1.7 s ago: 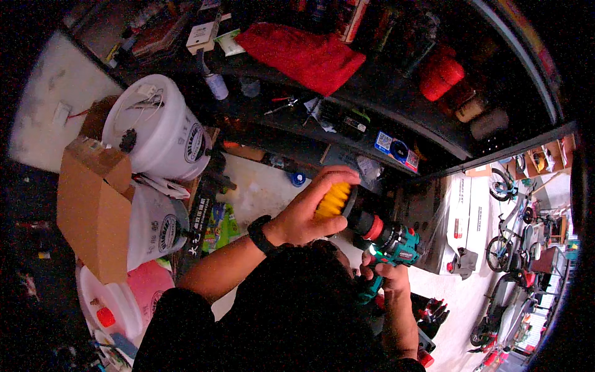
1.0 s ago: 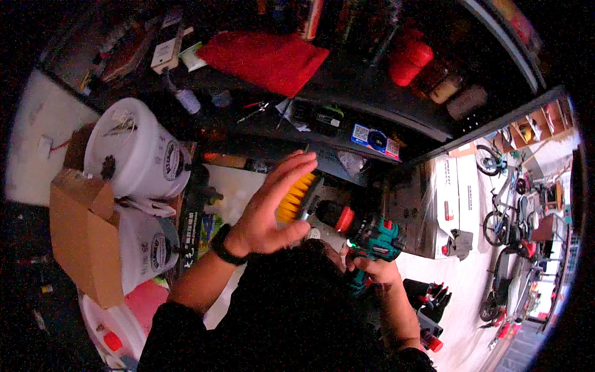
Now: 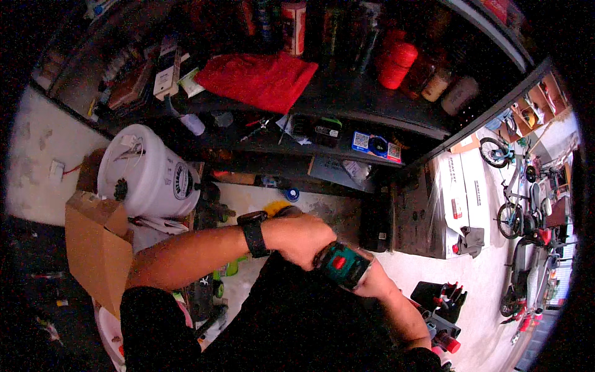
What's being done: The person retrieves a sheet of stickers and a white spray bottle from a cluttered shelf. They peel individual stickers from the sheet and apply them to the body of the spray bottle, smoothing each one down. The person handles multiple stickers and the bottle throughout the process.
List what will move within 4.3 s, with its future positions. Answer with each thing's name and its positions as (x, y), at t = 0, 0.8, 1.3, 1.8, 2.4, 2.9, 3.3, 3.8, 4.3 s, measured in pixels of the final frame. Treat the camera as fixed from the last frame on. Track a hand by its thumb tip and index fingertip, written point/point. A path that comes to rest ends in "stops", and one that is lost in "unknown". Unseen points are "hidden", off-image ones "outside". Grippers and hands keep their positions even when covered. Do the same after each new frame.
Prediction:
teal cordless drill: (339, 264) (359, 235) (367, 229) (374, 223) (356, 239) (370, 230) (369, 234) (375, 230) (363, 248)
yellow drill brush attachment: (279, 210) (289, 191) (297, 181) (317, 189) (292, 227) (320, 197) (319, 200) (303, 202) (288, 208)
left hand: (314, 262)/(323, 251) (331, 238)/(339, 218) (350, 208)/(353, 197) (281, 172)/(283, 146) (299, 190)/(316, 156) (247, 192)/(261, 184) (262, 204)/(271, 196) (274, 221)/(303, 178) (291, 241)/(309, 175)
right hand: (341, 283)/(338, 250) (349, 259)/(346, 231) (346, 250)/(342, 236) (360, 250)/(359, 239) (349, 267)/(345, 252) (361, 258)/(361, 238) (360, 259)/(359, 244) (360, 259)/(349, 245) (348, 274)/(344, 254)

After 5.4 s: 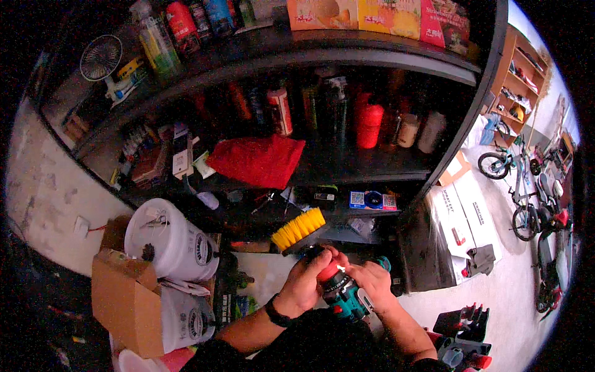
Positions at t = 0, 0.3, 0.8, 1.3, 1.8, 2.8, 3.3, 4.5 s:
teal cordless drill: (344, 293) (349, 293) (345, 296) (382, 299) (368, 309) (403, 226) (396, 202) (397, 235)
yellow drill brush attachment: (299, 232) (318, 228) (302, 244) (335, 222) hidden hidden hidden hidden
black drill battery pack: hidden hidden hidden hidden hidden (374, 250) (380, 235) (355, 269)
left hand: (325, 256)/(335, 255) (318, 263)/(322, 255) (308, 256)/(297, 229) (339, 226)/(332, 211) (355, 151)/(353, 143) (365, 158)/(364, 152) (365, 189)/(365, 188) (363, 275)/(355, 261)
right hand: (353, 284)/(348, 271) (358, 282)/(356, 269) (338, 312)/(341, 284) (364, 310)/(365, 295) (358, 315)/(355, 310) (387, 236)/(390, 229) (388, 211)/(386, 206) (383, 240)/(377, 241)

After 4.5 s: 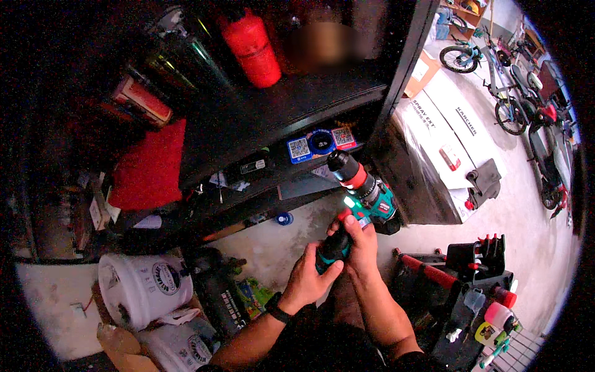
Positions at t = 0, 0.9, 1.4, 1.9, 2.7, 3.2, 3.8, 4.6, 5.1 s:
teal cordless drill: (370, 195) (371, 163) hidden hidden hidden hidden hidden hidden hidden
black drill battery pack: (324, 262) (314, 284) (313, 249) (310, 233) hidden hidden hidden hidden hidden
blue and red QR payment sign: (321, 143) (321, 143) (321, 143) (321, 143) (321, 143) (321, 143) (321, 143) (321, 143) (313, 164)
left hand: (340, 263)/(324, 244) (320, 293)/(306, 279) (313, 261)/(303, 249) (309, 242)/(300, 235) (294, 102)/(283, 94) (273, 107)/(264, 98) (255, 109)/(247, 102) (273, 122)/(266, 112) (293, 140)/(283, 135)
right hand: (349, 216)/(342, 214) (357, 173)/(353, 175) (317, 81)/(316, 78) (323, 80)/(324, 75) (348, 178)/(349, 162) (372, 256)/(370, 249) (379, 262)/(376, 260) (376, 216)/(376, 209) (311, 142)/(311, 126)

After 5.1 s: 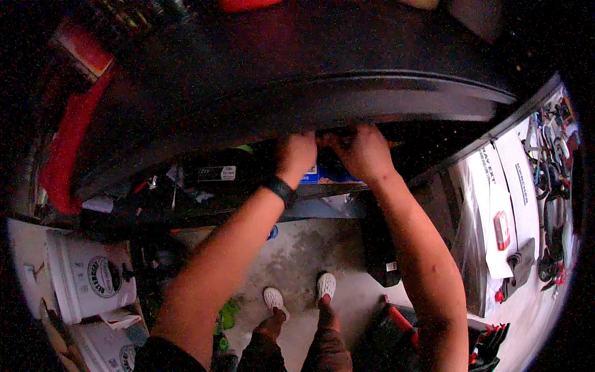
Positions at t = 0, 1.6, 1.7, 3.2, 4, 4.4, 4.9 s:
blue and red QR payment sign: (329, 173) (349, 175) (349, 175) (358, 166) stops
small black bit case: hidden hidden hidden hidden hidden (210, 164) (195, 179)
left hand: (315, 131)/(304, 119) (323, 185)/(313, 160) (322, 184)/(311, 159) (308, 231)/(317, 206) (247, 366)/(242, 352) outside/(253, 369) (236, 371)/(230, 358)
right hand: (338, 142)/(347, 121) (336, 142)/(342, 127) (335, 143)/(338, 129) (370, 190)/(376, 165) (260, 192)/(245, 158) (277, 170)/(261, 140) (212, 187)/(210, 156)

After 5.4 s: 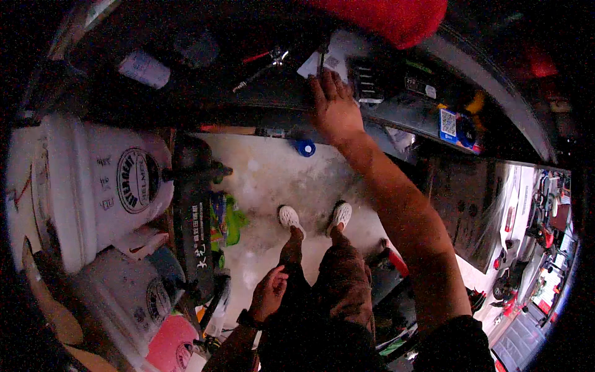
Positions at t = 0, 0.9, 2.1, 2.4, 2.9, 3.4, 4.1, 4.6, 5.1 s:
sheet of blue and white stickers: hidden hidden (320, 80) (332, 87) (345, 89) (344, 97) (373, 93) (349, 141) (296, 200)
left hand: (285, 280)/(282, 265) (262, 81)/(257, 62) (313, 91)/(311, 69) (323, 104)/(320, 70) (326, 100)/(325, 73) (326, 98)/(317, 79) (334, 93)/(321, 73) (315, 120)/(326, 110) (278, 238)/(274, 215)
right hand: (310, 106)/(314, 76) (318, 92)/(329, 70) (331, 117)/(331, 83) (341, 115)/(349, 83) (352, 131)/(360, 99) (364, 136)/(362, 111) (433, 107)/(430, 104) (418, 174)/(409, 163) (370, 182)/(346, 130)

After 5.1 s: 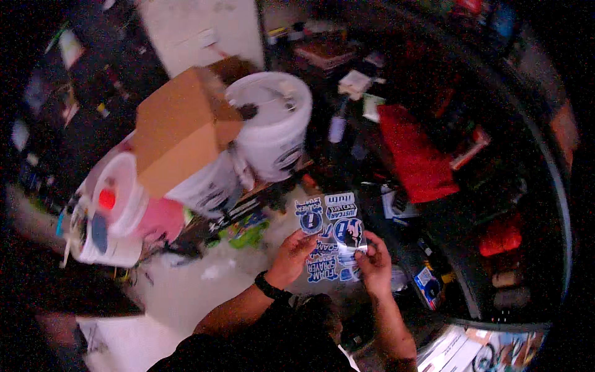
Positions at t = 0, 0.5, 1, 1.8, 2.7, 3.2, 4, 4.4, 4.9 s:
sheet of blue and white stickers: (331, 237) (330, 253) (316, 217) (90, 246) (74, 204) (59, 154) (61, 125) (55, 129) (60, 100)
left hand: (314, 241)/(318, 235) (290, 255)/(284, 234) (276, 257)/(273, 254) (118, 289)/(109, 288) (68, 226)/(69, 220) (62, 174)/(64, 167) (51, 134)/(55, 130) (51, 131)/(53, 127) (58, 110)/(62, 106)
right hand: (358, 256)/(368, 233) (342, 228)/(315, 228) (292, 152)/(261, 132) (92, 205)/(81, 189) (82, 187)/(85, 183) (69, 167)/(65, 159) (67, 104)/(71, 86) (62, 110)/(52, 101) (62, 103)/(56, 90)

